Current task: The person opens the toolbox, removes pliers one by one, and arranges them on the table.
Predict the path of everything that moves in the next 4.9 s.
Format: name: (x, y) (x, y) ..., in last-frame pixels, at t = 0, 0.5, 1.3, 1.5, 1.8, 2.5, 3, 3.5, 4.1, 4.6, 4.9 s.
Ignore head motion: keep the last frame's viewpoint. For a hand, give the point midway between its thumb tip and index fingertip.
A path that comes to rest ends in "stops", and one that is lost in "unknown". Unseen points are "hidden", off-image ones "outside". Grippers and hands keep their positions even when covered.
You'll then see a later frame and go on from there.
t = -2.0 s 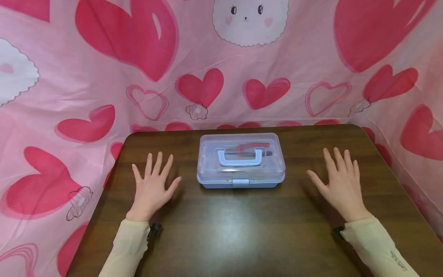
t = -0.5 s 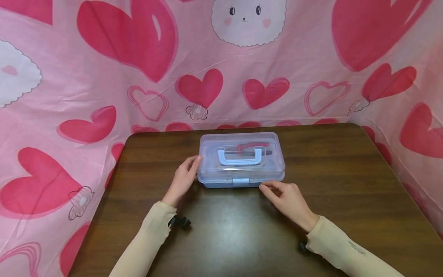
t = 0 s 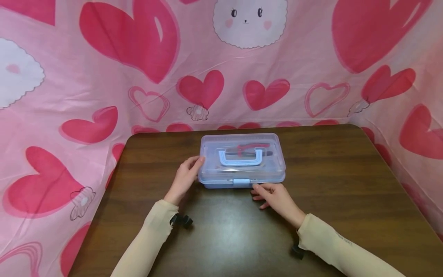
right hand: (253, 189) (251, 186) (248, 185) (247, 185) (248, 185) (248, 186) (247, 187) (250, 194) (251, 199) (248, 193) (253, 193)

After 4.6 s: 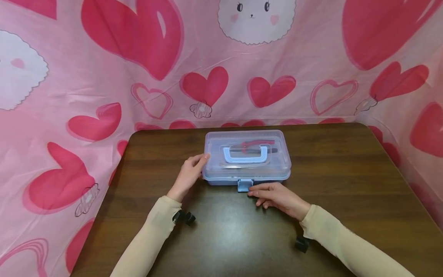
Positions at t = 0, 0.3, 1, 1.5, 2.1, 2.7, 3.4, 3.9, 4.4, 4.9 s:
blue toolbox with clear lid: (246, 158) (246, 158) (246, 160) (247, 160) (246, 160) (247, 166) (247, 168) (247, 168) (248, 166) (248, 164)
left hand: (207, 155) (207, 156) (205, 167) (207, 170) (207, 171) (203, 174) (200, 164) (198, 150) (198, 139) (199, 130)
right hand: (252, 193) (257, 193) (292, 184) (291, 168) (287, 169) (291, 173) (295, 161) (298, 146) (302, 140) (295, 138)

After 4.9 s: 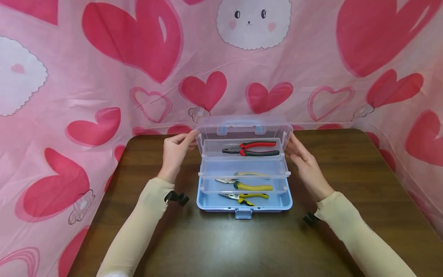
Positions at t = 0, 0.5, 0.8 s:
left hand: (196, 132) (197, 137) (202, 140)
right hand: (292, 142) (284, 146) (281, 148)

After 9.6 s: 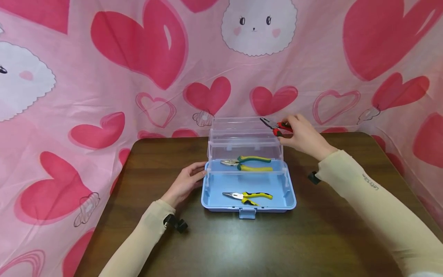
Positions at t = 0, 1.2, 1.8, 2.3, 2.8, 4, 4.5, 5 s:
red and black pliers: (281, 131) (349, 166) (367, 176) (373, 181) (373, 181) hidden (376, 183) (376, 183)
right hand: (282, 133) (353, 167) (375, 178) (382, 184) (383, 184) (341, 163) (316, 160) (287, 160)

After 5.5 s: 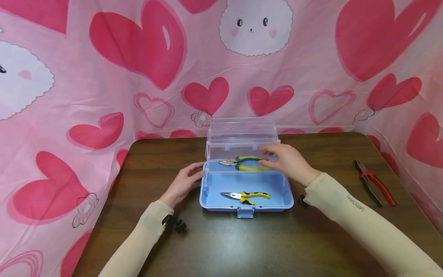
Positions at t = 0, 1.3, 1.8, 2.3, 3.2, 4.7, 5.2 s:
green and yellow pliers: (243, 163) (242, 162) (243, 161) (244, 161) (262, 149) (338, 177) (341, 180)
right hand: (260, 159) (242, 164) (242, 166) (243, 165) (264, 153) (342, 179) (347, 184)

